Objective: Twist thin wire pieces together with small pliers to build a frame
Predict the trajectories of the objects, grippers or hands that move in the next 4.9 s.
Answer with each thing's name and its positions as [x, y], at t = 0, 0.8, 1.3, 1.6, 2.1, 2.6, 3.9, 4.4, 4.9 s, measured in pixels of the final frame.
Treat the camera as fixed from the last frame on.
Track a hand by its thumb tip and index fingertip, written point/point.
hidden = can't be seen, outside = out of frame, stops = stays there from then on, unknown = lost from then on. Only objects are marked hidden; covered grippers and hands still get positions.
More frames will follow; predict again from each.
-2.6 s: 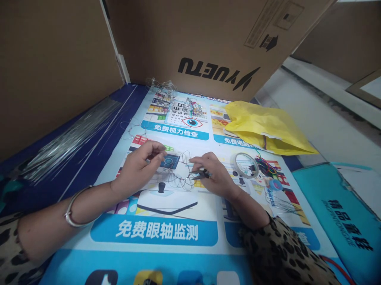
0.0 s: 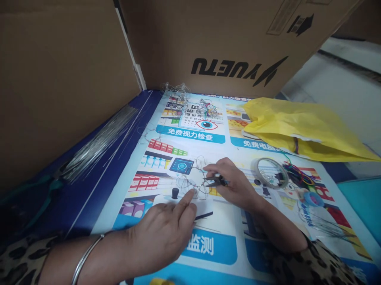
small dark pliers: [217, 181] [217, 181] [217, 180] [217, 181] [216, 182] [217, 182] [217, 181] [224, 177] [228, 174]
left hand: [186, 223]/[192, 210] [187, 210]/[185, 194] [188, 208]/[186, 186] [187, 207]/[185, 186] [189, 197]/[187, 182] [186, 185]/[187, 176] [189, 184]/[188, 175] stops
right hand: [222, 184]/[204, 169] [222, 184]/[203, 170] [222, 184]/[204, 170] [222, 184]/[204, 172] [222, 185]/[205, 179] [221, 185]/[205, 180] [222, 185]/[208, 181] [223, 181]/[212, 176] [223, 176]/[215, 174]

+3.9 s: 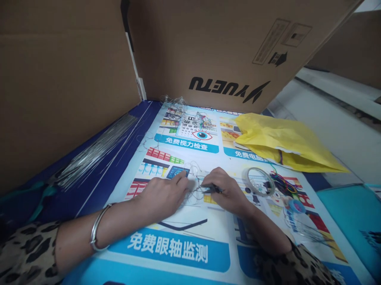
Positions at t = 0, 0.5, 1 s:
small dark pliers: [211, 188] [218, 185] [221, 182]
right hand: [216, 192]/[203, 188] [216, 189]/[206, 183] [217, 183]/[209, 181]

